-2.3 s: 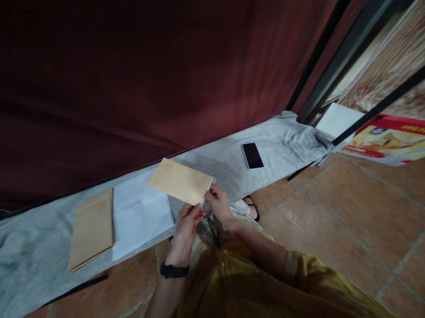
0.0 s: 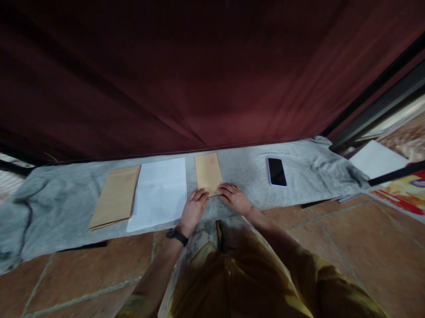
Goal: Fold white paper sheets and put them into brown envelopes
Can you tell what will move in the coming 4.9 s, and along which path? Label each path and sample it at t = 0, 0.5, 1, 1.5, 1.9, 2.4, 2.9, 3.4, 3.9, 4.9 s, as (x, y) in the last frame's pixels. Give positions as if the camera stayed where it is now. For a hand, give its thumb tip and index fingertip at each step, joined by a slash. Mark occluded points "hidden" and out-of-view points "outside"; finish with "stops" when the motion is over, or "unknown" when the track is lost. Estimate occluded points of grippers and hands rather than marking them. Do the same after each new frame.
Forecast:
brown envelope: (209, 174) (209, 173) (209, 174) (210, 174) (210, 174) (211, 173) (210, 171) (226, 166) (215, 175) (209, 178)
left hand: (208, 200)/(210, 195) (206, 196)/(209, 194) (217, 205)/(218, 195) (211, 208)/(210, 196) (210, 206)/(208, 196) (205, 197)/(205, 191) (210, 188)/(203, 178) (225, 190)/(222, 190) (202, 190)/(209, 192) (211, 211)/(211, 198)
right hand: (222, 198)/(217, 191) (222, 192)/(219, 191) (223, 191)/(219, 189) (217, 207)/(214, 195) (218, 204)/(217, 193) (212, 206)/(211, 194) (212, 200)/(214, 188) (234, 186)/(227, 189) (225, 195)/(221, 182) (217, 211)/(212, 200)

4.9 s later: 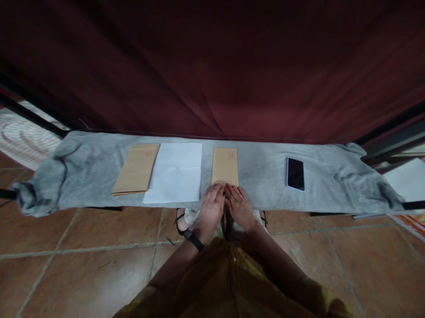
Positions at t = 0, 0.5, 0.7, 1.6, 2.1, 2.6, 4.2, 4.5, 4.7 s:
brown envelope: (225, 167) (224, 169) (223, 169) (228, 168) (229, 168) (228, 167) (272, 167) stops
left hand: (223, 200)/(224, 187) (225, 207)/(226, 192) (226, 208)/(224, 192) (222, 205)/(222, 190) (225, 203)/(220, 190) (218, 184)/(209, 174) (264, 184)/(261, 179) stops
right hand: (227, 201)/(224, 189) (225, 202)/(221, 190) (226, 204)/(224, 192) (223, 202)/(224, 189) (230, 202)/(231, 190) (231, 201)/(231, 189) (272, 184)/(269, 188) (278, 190)/(274, 190) (276, 192)/(272, 184)

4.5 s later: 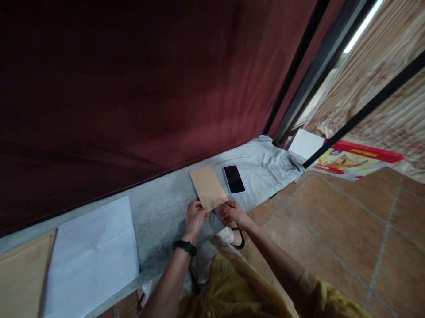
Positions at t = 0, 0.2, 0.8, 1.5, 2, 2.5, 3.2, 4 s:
white paper sheet: (92, 254) (92, 254) (92, 254) (92, 254) (92, 254) (93, 262) (131, 265) (151, 249)
left hand: (207, 209)/(205, 204) (208, 208)/(206, 203) (207, 208)/(206, 201) (222, 223)/(212, 209) (172, 263)/(161, 243) (102, 316)/(109, 292) outside/(154, 301) unknown
right hand: (223, 206)/(220, 208) (222, 210)/(217, 203) (220, 213)/(216, 203) (223, 219)/(216, 207) (220, 222)/(215, 208) (147, 267)/(139, 258) (150, 241)/(154, 240) (159, 231)/(161, 225)

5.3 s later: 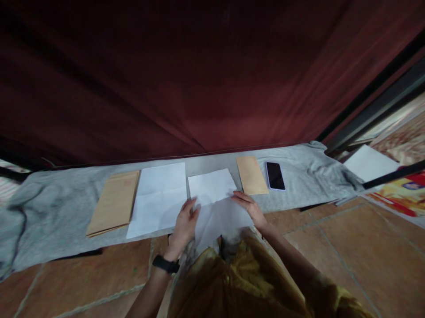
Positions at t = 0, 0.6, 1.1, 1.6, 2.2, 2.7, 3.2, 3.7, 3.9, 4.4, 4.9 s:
white paper sheet: (217, 202) (216, 201) (214, 196) (216, 196) (217, 195) (216, 197) (216, 194) (211, 182) (212, 183) stops
left hand: (197, 209)/(199, 198) (194, 194)/(188, 186) (194, 187)/(189, 179) (223, 195)/(222, 185) (222, 196)/(222, 185) (190, 220)/(202, 205) (193, 207)/(197, 199) (193, 196)/(190, 188) (194, 196)/(189, 186) (196, 194)/(194, 187) (212, 191)/(211, 179)
right hand: (236, 212)/(231, 200) (235, 211)/(230, 203) (237, 203)/(228, 197) (240, 203)/(232, 195) (239, 209)/(229, 198) (237, 210)/(231, 198) (241, 201)/(234, 193) (235, 189)/(238, 177) (234, 188)/(236, 177) (233, 188)/(234, 181) (211, 183)/(210, 177)

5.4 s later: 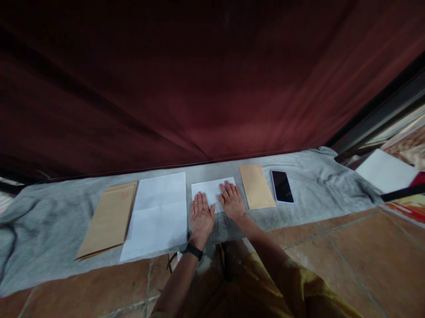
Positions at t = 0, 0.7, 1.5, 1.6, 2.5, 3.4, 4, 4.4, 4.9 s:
white paper sheet: (214, 194) (215, 196) (216, 195) (217, 195) (211, 205) (217, 198) (215, 194) (218, 204) (216, 194)
left hand: (212, 207)/(204, 194) (219, 223)/(213, 208) (199, 202)/(196, 195) unknown
right hand: (220, 196)/(221, 185) (222, 198)/(224, 186) (217, 219)/(216, 207) (218, 219)/(216, 207) (233, 220)/(219, 209) (233, 207)/(229, 204) (231, 202)/(229, 202) (238, 218)/(226, 212) (231, 199)/(231, 204)

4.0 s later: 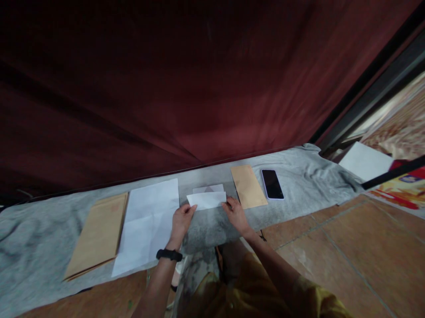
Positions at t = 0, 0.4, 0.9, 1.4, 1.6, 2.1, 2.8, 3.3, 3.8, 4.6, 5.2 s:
white paper sheet: (207, 198) (210, 208) (208, 198) stops
left hand: (197, 207)/(194, 215) (200, 233)/(201, 222) (196, 205)/(194, 216) (195, 203)/(193, 207) (195, 203)/(193, 207) (195, 203)/(193, 206) (196, 203)/(193, 207) (195, 203)/(193, 207) (195, 203)/(192, 207) (195, 203)/(192, 205) (203, 207)/(204, 197)
right hand: (224, 204)/(222, 205) (231, 220)/(219, 215) (224, 202)/(224, 206) (224, 199)/(225, 201) (224, 199)/(226, 200) (223, 197)/(226, 198) stops

